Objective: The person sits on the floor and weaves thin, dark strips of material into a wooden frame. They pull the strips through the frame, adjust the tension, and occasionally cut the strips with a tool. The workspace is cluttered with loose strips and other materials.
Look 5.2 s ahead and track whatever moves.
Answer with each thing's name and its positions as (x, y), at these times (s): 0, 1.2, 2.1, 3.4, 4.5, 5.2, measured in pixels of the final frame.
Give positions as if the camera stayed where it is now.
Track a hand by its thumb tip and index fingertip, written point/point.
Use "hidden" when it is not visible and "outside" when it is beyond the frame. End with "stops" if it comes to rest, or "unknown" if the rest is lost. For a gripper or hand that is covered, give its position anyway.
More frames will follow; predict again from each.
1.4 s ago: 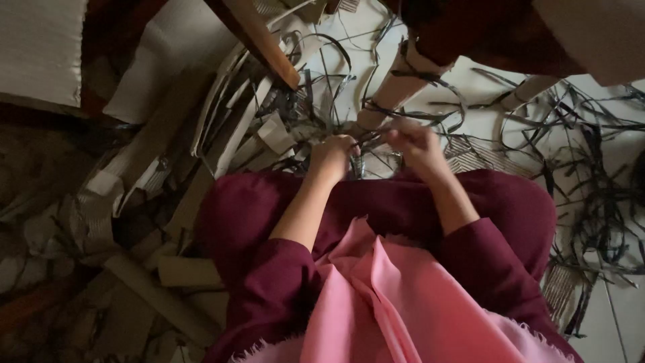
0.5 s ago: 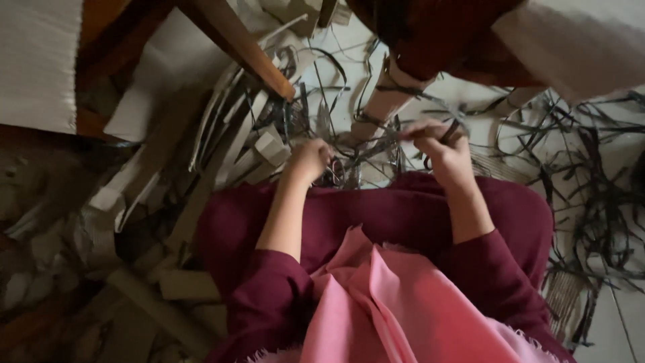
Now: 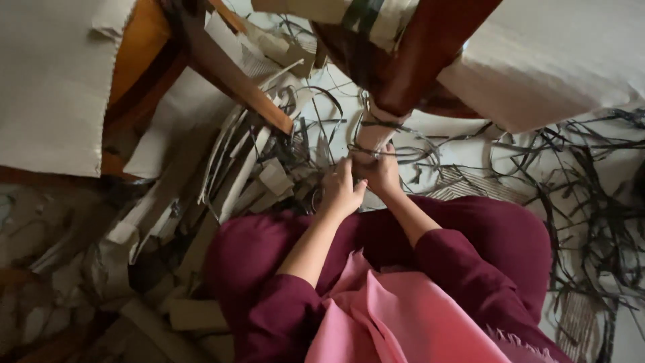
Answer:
dark wooden chair with cardboard-covered seat: (433, 55) (527, 56) (551, 70) (503, 73) (476, 103) (446, 93)
left hand: (365, 182)/(353, 157) (436, 202)/(446, 176) (423, 183)/(435, 167) (370, 125)/(363, 115) (382, 168)/(367, 147) (329, 202)/(330, 197)
right hand: (355, 163)/(367, 151) (441, 174)/(449, 157) (467, 192)/(502, 190) (372, 143)/(387, 126) (369, 172)/(375, 168) (356, 199)/(351, 196)

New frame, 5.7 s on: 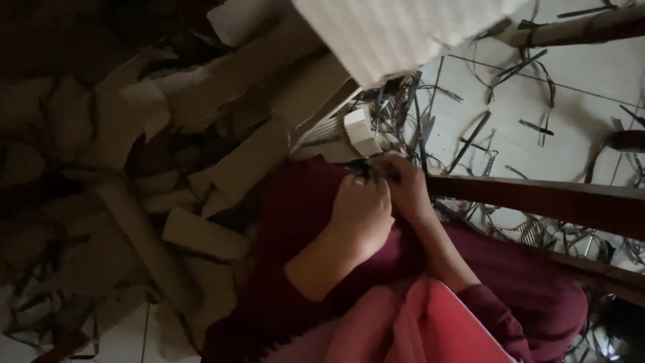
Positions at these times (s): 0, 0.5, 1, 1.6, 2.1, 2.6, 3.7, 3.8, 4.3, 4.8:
brown cardboard piece: (324, 143) (341, 136) (448, 137) (546, 223) (523, 196) (505, 185) (558, 202) (564, 204) (581, 211) (579, 210)
black plastic strip: (369, 168) (385, 125) (523, 170) (526, 245) (529, 228) (466, 211) (524, 246) (510, 248) (516, 243) (525, 236)
left hand: (392, 216)/(379, 183) (396, 203)/(383, 172) (447, 174)/(469, 147) (532, 226)/(567, 203) (453, 174)/(477, 155) (400, 187)/(396, 176) (519, 240)/(542, 158) (517, 241)/(574, 157) (554, 250)/(541, 250) (565, 250)/(556, 249)
right hand: (375, 173)/(375, 157) (383, 137)/(389, 139) (511, 178)/(500, 203) (527, 237)/(539, 248) (522, 226)/(540, 228) (525, 232)/(541, 235) (519, 251)/(531, 259) (490, 253)/(512, 255) (486, 241)/(493, 248) (492, 258)/(509, 232)

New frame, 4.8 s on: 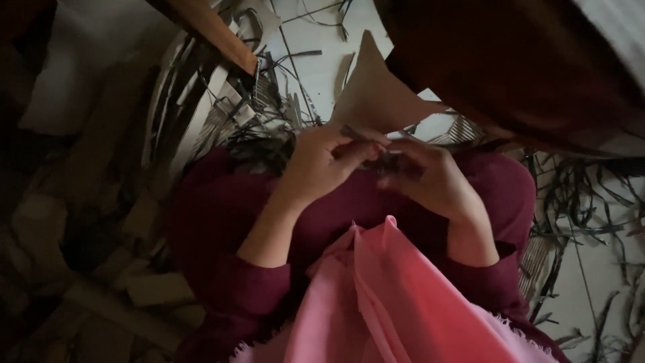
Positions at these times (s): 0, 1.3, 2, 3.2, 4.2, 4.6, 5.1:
brown cardboard piece: (373, 101) (383, 103) (384, 98) (383, 102) (387, 98) stops
black plastic strip: hidden hidden hidden (409, 136) (362, 109) (361, 123) (365, 106)
left hand: (383, 144)/(380, 147) (393, 129)/(360, 79) (391, 116)/(370, 78) (398, 123)/(362, 78) (358, 119)/(357, 110) (361, 135)/(363, 135) (351, 117)/(361, 100)
right hand: (376, 182)/(381, 149) (477, 168)/(464, 160) (467, 127)/(468, 153) (431, 137)/(440, 128) (375, 124)/(375, 106) (374, 118)/(361, 95) (386, 125)/(365, 110)

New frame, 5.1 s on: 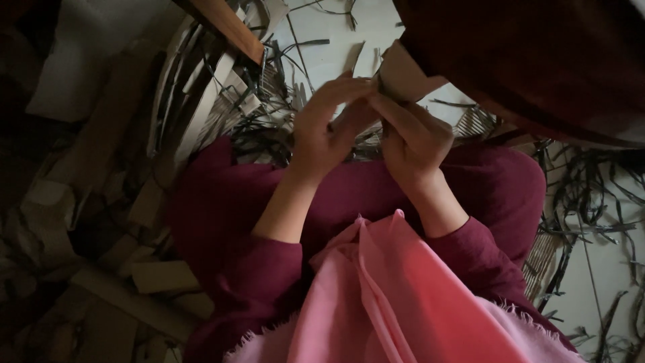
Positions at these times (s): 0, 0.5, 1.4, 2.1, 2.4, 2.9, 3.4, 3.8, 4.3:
brown cardboard piece: (399, 81) (402, 82) (406, 81) (405, 82) (405, 83) (406, 82) (404, 85) (402, 82) (385, 94)
black plastic strip: (375, 91) (387, 108) (414, 111) (396, 127) (398, 116) (389, 115) (375, 132) (410, 154) (370, 69)
left hand: (359, 103)/(371, 84) (377, 99)/(385, 96) (395, 116)/(402, 124) (390, 113)/(395, 123) (397, 108)/(393, 132) (390, 110)/(404, 105) (397, 122)/(405, 113) (382, 100)/(390, 96) (330, 79)/(341, 82)
right hand: (396, 111)/(374, 96) (396, 118)/(371, 104) (383, 133)/(366, 120) (393, 132)/(398, 118) (402, 121)/(395, 129) (402, 119)/(410, 125) (406, 108)/(403, 117) (391, 110)/(396, 110) (399, 112)/(385, 105)

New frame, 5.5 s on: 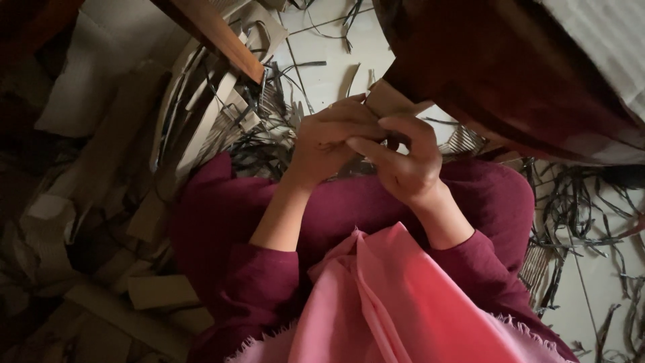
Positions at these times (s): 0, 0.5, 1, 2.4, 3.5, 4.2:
brown cardboard piece: (388, 103) (389, 103) (388, 106) (374, 101) stops
black plastic strip: hidden (353, 146) (370, 111) (354, 112) (351, 105) (346, 106)
left hand: (376, 134)/(383, 135) (372, 134)/(380, 128) (365, 109)/(361, 99) (339, 98)/(348, 121) (347, 116)/(343, 128) (344, 114)/(324, 106)
right hand: (382, 144)/(358, 135) (378, 142)/(367, 130) (390, 130)/(375, 123) (378, 132)/(363, 122) (378, 125)/(363, 120) (374, 119)/(353, 117)

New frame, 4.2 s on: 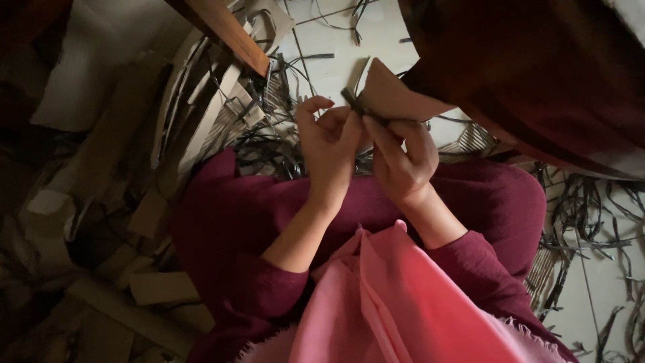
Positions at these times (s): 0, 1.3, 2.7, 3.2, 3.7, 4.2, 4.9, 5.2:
brown cardboard piece: (388, 101) (389, 105) (397, 113) stops
black plastic strip: (358, 107) (365, 119) (387, 128) (388, 127) (387, 132) (390, 120) (391, 129) (394, 125)
left hand: (354, 115)/(334, 105) (355, 122)/(349, 97) (349, 102)/(349, 91) (359, 104)/(360, 99) (355, 101)/(353, 105) (349, 78)/(346, 85) (373, 110)/(385, 118) (380, 111)/(389, 108)
right hand: (388, 122)/(366, 120) (374, 128)/(373, 127) (413, 146)/(412, 134) (403, 149)/(427, 130) (396, 141)/(402, 146) (413, 152)/(406, 156) (401, 148)/(398, 151) (412, 154)/(404, 148)

